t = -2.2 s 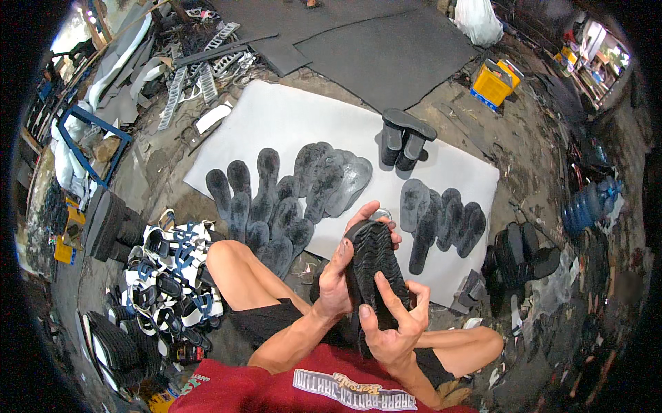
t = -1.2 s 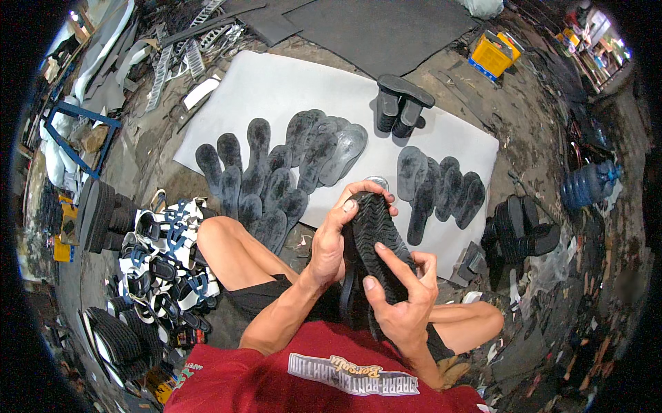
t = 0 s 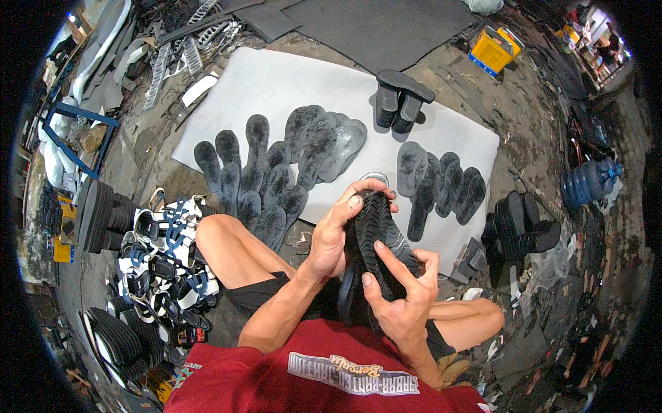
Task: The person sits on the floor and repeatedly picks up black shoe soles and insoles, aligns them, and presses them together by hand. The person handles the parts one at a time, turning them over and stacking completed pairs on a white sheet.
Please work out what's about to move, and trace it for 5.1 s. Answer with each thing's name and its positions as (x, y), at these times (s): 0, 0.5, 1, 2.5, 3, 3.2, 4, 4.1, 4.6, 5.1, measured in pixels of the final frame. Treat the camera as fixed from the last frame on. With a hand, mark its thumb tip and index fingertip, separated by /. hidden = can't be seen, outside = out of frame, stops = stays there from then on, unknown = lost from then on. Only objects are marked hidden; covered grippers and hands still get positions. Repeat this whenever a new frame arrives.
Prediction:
black treaded outsole: (380, 248) (378, 247) (373, 248) (422, 282) (392, 292) (385, 294) (380, 292) (385, 281) (379, 276) (382, 251)
thick black foam sole: (351, 263) (351, 261) (351, 257) (410, 263) (398, 250) (388, 250) hidden hidden hidden hidden
left hand: (358, 196)/(383, 185) (355, 198)/(382, 184) (367, 205)/(371, 180) (400, 267)/(422, 298) (382, 248)/(415, 270) (368, 255)/(401, 267) (391, 258)/(407, 242) (398, 254)/(407, 238) (392, 218)/(383, 230) (361, 206)/(364, 222)
right hand: (368, 280)/(382, 245) (364, 279)/(379, 245) (355, 276)/(371, 240) (464, 247)/(466, 242) (415, 264)/(424, 251) (410, 269)/(425, 256) (413, 257)/(420, 247) (414, 249)/(409, 243) (407, 215)/(396, 232) (415, 227)/(396, 237)

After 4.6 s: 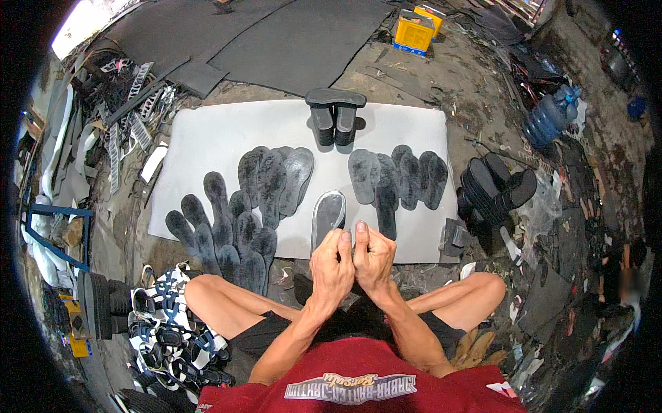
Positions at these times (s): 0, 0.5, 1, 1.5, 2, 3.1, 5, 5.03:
black treaded outsole: (353, 289) (350, 265) (347, 245) (341, 212) (327, 272) (337, 91) hidden hidden
thick black foam sole: hidden hidden hidden hidden (320, 262) (324, 81) (332, 94) (332, 94)
black treaded outsole: (435, 183) (435, 183) (435, 183) (435, 183) (435, 183) (435, 183) (412, 193) (414, 204)
left hand: (345, 233)/(342, 246) (312, 231)/(325, 244) (302, 246)/(317, 242) (310, 240)/(328, 254) (281, 221)/(297, 241) (278, 235)/(280, 236) (342, 257)/(327, 236) (353, 256)/(336, 229)
right hand: (357, 225)/(356, 243) (374, 233)/(362, 247) (372, 235)/(363, 246) (362, 239)/(357, 248) (346, 287)/(356, 282) (340, 100)/(352, 93) (423, 193)/(430, 190) (424, 200)/(429, 197)

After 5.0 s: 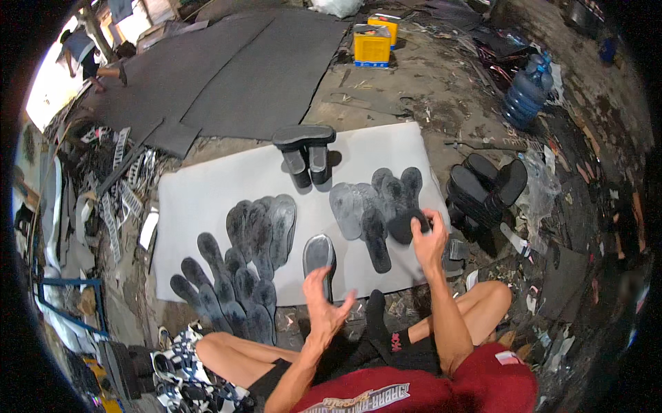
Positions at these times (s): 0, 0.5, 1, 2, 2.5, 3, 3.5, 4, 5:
black treaded outsole: (408, 225) (379, 346) (377, 333) (390, 277) (304, 320) (308, 318) (307, 319) (310, 319) (382, 320)
thick black foam sole: (319, 262) (319, 262) (326, 261) (251, 287) (277, 337) (288, 340) (289, 342) (296, 340) (363, 299)
left hand: (350, 291)/(328, 269) (351, 290)/(352, 288) (340, 289)/(309, 279) (240, 293)/(217, 261) (246, 318)/(262, 265) (255, 315)/(272, 263) (255, 313)/(272, 262) (268, 295)/(282, 273) (352, 311)/(395, 323)
right hand: (416, 220)/(421, 216) (382, 305)/(352, 316) (389, 302)/(359, 316) (400, 269)/(385, 262) (320, 358)/(316, 328) (320, 352)/(316, 322) (320, 350)/(313, 320) (319, 348)/(311, 315) (410, 272)/(409, 264)

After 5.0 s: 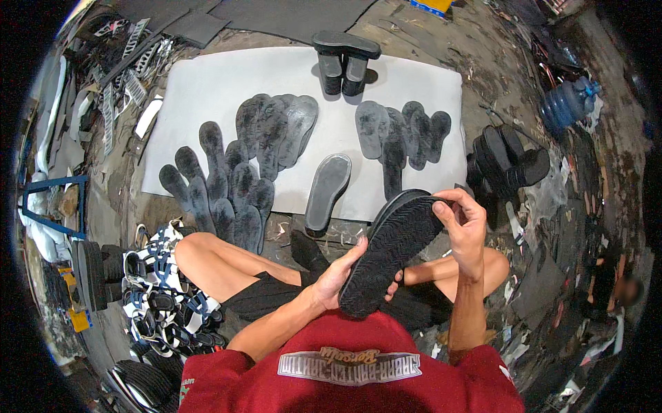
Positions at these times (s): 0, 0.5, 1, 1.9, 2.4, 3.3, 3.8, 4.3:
black treaded outsole: (393, 251) (391, 256) (388, 257) (358, 270) (354, 271) (337, 222) (342, 204) (353, 173)
thick black foam sole: (379, 223) (376, 231) (377, 234) (345, 245) hidden hidden hidden hidden
left hand: (360, 235)/(402, 259) (362, 240)/(403, 270) (358, 251)/(399, 272) (348, 222)/(381, 216) (363, 200)/(356, 205) (319, 162)/(325, 186) (297, 181)/(316, 180) (318, 201)/(330, 203)
right hand: (434, 206)/(434, 198) (433, 205)/(434, 199) (423, 212)/(425, 204) (380, 240)/(390, 231) (378, 194)/(365, 209) (358, 188)/(351, 196) (367, 186)/(359, 196) (364, 190)/(355, 208)

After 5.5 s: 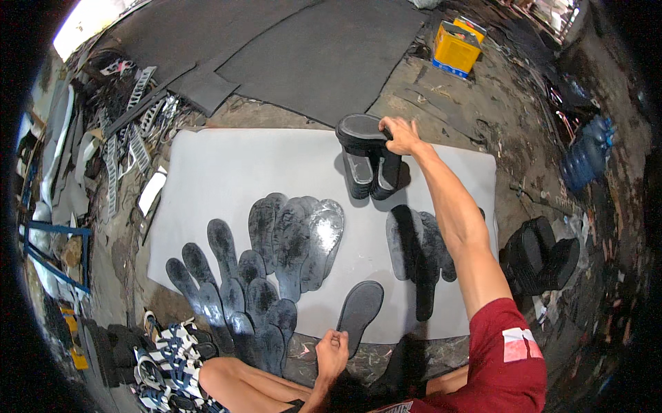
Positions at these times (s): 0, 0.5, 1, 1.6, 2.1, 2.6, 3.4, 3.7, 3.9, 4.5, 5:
black treaded outsole: (468, 234) (468, 234) (484, 229) outside (455, 392) (461, 316) (487, 366) stops
black treaded outsole: (449, 258) (449, 258) (449, 258) (449, 258) (449, 258) (449, 258) (468, 244) (492, 347) (430, 386) (412, 387) outside
thick black foam sole: (359, 314) (359, 314) (359, 314) (356, 307) (354, 302) (339, 307) (335, 313) (337, 372) outside (345, 406) outside
left hand: (343, 333)/(340, 340) (333, 334)/(332, 343) (338, 351)/(331, 354) (437, 363)/(435, 359) (358, 337)/(326, 318) (342, 342)/(319, 326) (337, 341)/(306, 322) (358, 382)/(341, 338) (401, 411)/(421, 371) (337, 395)/(379, 360) outside/(323, 358)
right hand: (385, 143)/(378, 126) (452, 249)/(473, 249) (484, 232)/(491, 228) (453, 374)/(416, 356) (467, 342)/(434, 339) (460, 292)/(469, 286) (474, 246)/(482, 248) (534, 293)/(507, 309) (452, 344)/(422, 352) (431, 389)/(395, 378) outside

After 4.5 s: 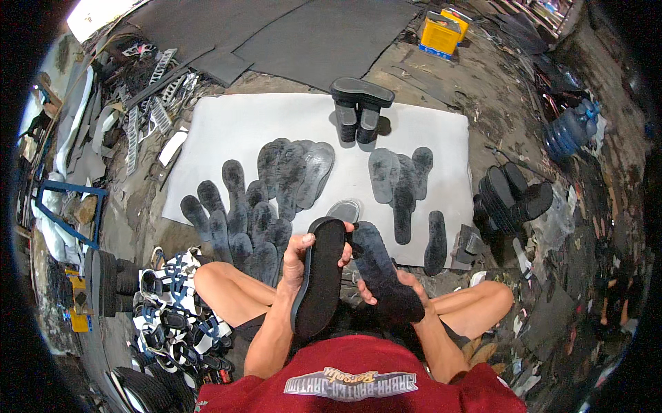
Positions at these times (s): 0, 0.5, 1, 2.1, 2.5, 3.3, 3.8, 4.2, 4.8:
black treaded outsole: (383, 274) (331, 271) (328, 271) (309, 255) (378, 282) (377, 285) (360, 300) (357, 301) (356, 320)
thick black foam sole: (319, 277) (312, 281) (317, 284) (342, 300) (363, 268) (366, 274) (352, 264) hidden hidden
left hand: (309, 239)/(349, 228) (271, 236)/(302, 196) (284, 244)/(314, 198) (257, 248)/(275, 210) (352, 268)/(393, 278) (356, 289)/(391, 299) (350, 258)/(379, 251) (359, 264)/(378, 258) (354, 250)/(349, 261)
right hand: (399, 271)/(367, 263) (338, 310)/(344, 272) (334, 305)/(342, 269) (371, 285)/(374, 262) (421, 242)/(417, 238) (413, 249)/(415, 241) (375, 275)/(385, 260) (371, 273)/(380, 261) (363, 257)/(364, 268)

